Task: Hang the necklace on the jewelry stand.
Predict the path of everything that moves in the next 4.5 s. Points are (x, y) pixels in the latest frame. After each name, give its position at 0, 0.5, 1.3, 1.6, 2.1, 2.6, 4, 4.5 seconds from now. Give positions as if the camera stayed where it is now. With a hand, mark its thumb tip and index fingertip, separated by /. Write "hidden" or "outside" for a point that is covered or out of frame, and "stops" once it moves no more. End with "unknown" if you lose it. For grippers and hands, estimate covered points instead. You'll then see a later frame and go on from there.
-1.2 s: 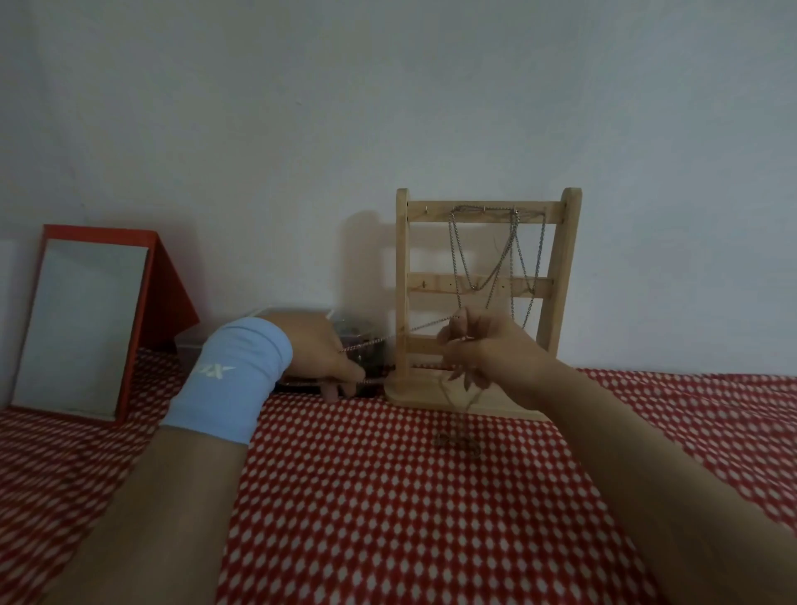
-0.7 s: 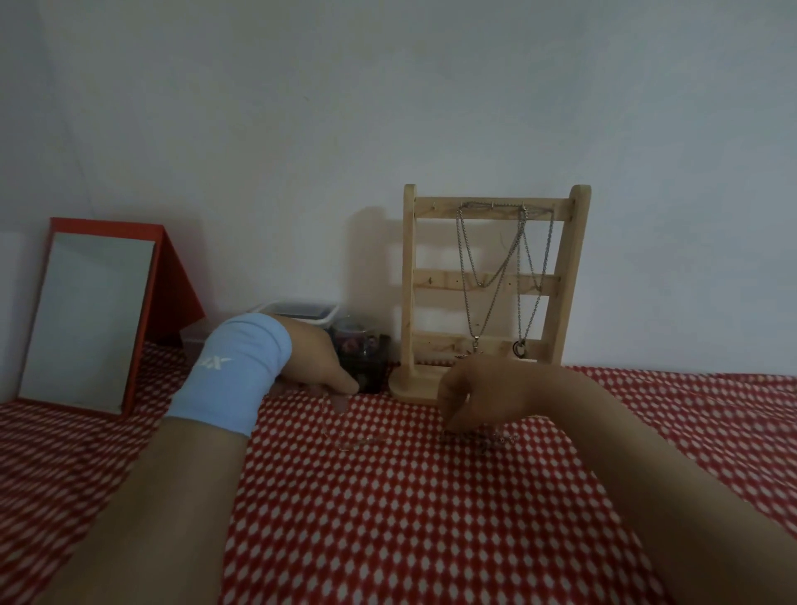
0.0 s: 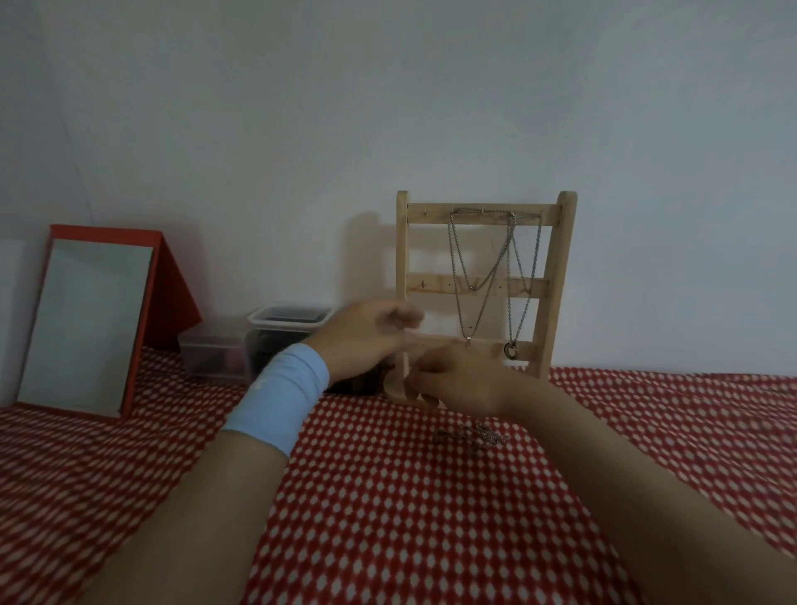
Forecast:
thin silver chain necklace: (408, 362) (429, 349) (449, 288) (447, 290) (440, 290) stops
silver link chain necklace: (471, 437) (471, 437) (471, 437) (471, 437) (468, 437) (447, 412) (444, 325) (448, 224)
left hand: (415, 336)/(426, 316) (434, 331)/(429, 367) (417, 281)/(401, 317) (424, 322)/(423, 345) (462, 436)/(463, 430) (426, 371)/(423, 385) (451, 305)/(464, 320) (403, 221)/(402, 253)
right hand: (406, 373)/(408, 396) (429, 341)/(445, 363) (480, 296)/(498, 329) (473, 335)/(476, 362) (474, 443)/(467, 429) (477, 413)/(471, 419) (431, 319)/(436, 340) (492, 220)/(485, 245)

